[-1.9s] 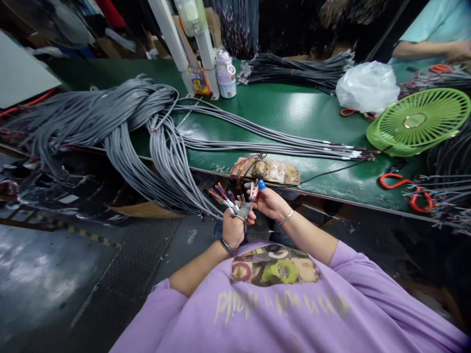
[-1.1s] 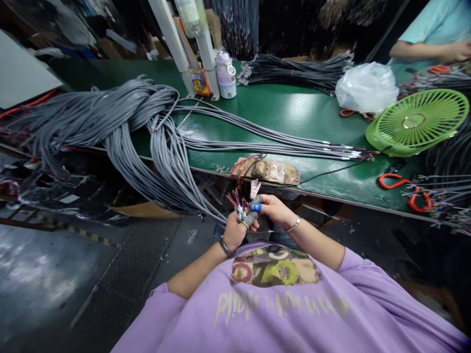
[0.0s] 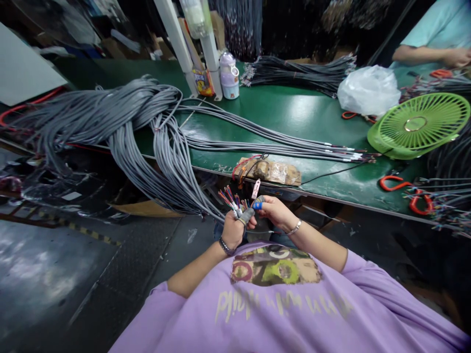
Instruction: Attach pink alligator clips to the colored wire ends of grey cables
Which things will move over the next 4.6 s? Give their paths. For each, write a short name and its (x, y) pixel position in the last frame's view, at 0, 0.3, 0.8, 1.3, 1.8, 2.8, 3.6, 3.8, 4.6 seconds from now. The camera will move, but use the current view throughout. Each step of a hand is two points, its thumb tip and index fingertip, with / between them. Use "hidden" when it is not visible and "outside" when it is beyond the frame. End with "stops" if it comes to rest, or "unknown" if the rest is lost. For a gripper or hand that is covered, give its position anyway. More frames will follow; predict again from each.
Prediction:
left hand: (253, 209)/(254, 219) (250, 209)/(253, 218) (253, 203)/(254, 212) (253, 204)/(254, 214) (251, 205)/(253, 213) (249, 206)/(252, 211) (256, 222)/(257, 223) (253, 218)/(252, 222) (250, 211)/(247, 217)
right hand: (254, 206)/(258, 208) (260, 188)/(258, 195) (262, 180)/(254, 194) (264, 177)/(253, 189) (259, 181)/(252, 190) (263, 184)/(258, 194) (252, 216)/(254, 214) (252, 214)/(254, 214) (251, 212)/(254, 213)

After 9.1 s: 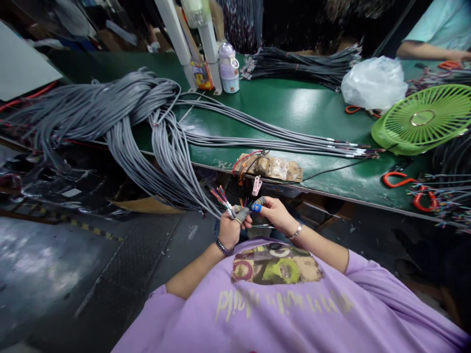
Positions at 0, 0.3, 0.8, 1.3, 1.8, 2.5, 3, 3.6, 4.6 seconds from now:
bunch of grey cables with colored wire ends: (230, 209) (228, 209) (232, 201) (238, 196) (238, 196) (237, 202) (239, 199) (235, 204) (234, 202)
left hand: (248, 208)/(247, 216) (246, 207)/(245, 215) (252, 207)/(250, 212) (257, 203)/(253, 209) (258, 203)/(253, 209) (258, 206)/(254, 215) (259, 202)/(255, 211) (256, 206)/(254, 215) (256, 204)/(252, 213)
right hand: (252, 208)/(255, 208) (253, 212)/(256, 212) (259, 181)/(256, 191) (262, 174)/(253, 186) (262, 173)/(252, 184) (260, 179)/(253, 185) (261, 172)/(253, 184) (260, 178)/(254, 183) (265, 173)/(253, 184)

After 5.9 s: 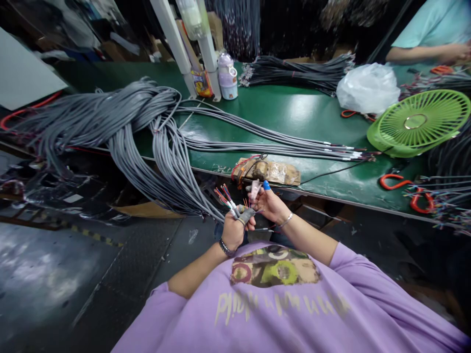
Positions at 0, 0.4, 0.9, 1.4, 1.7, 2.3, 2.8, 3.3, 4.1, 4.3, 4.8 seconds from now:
right hand: (264, 179)/(253, 190) (257, 180)/(252, 187) (259, 178)/(252, 189) (266, 179)/(255, 191) (260, 180)/(254, 188) (262, 179)/(253, 189) (259, 176)/(251, 186) (260, 190)/(253, 201) (262, 184)/(256, 195) (258, 183)/(253, 195) (261, 178)/(252, 188)

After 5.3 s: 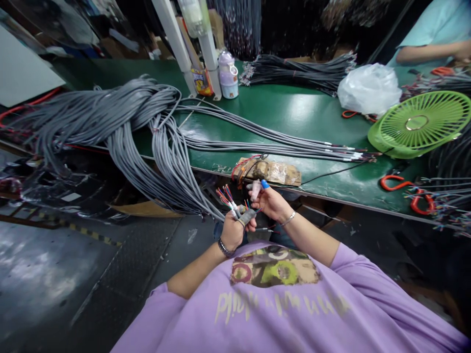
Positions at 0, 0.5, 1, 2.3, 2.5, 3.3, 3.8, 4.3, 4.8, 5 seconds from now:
right hand: (261, 179)/(252, 189) (257, 185)/(254, 192) (261, 180)/(254, 191) (251, 209)/(255, 211) (253, 203)/(259, 213) (251, 211)/(254, 211) stops

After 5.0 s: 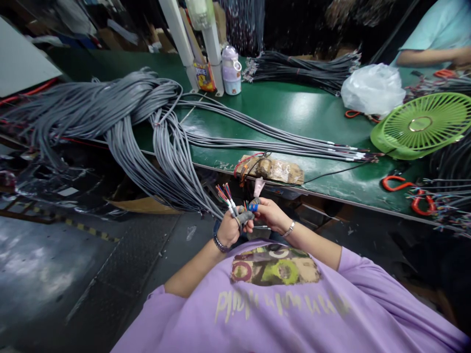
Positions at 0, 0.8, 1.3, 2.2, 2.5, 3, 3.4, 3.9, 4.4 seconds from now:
right hand: (249, 207)/(254, 209) (250, 208)/(253, 208) (251, 206)/(255, 209) (250, 203)/(255, 207) (256, 200)/(262, 206) (263, 179)/(254, 190) (263, 176)/(253, 186) (264, 176)/(254, 186) (262, 195)/(255, 198)

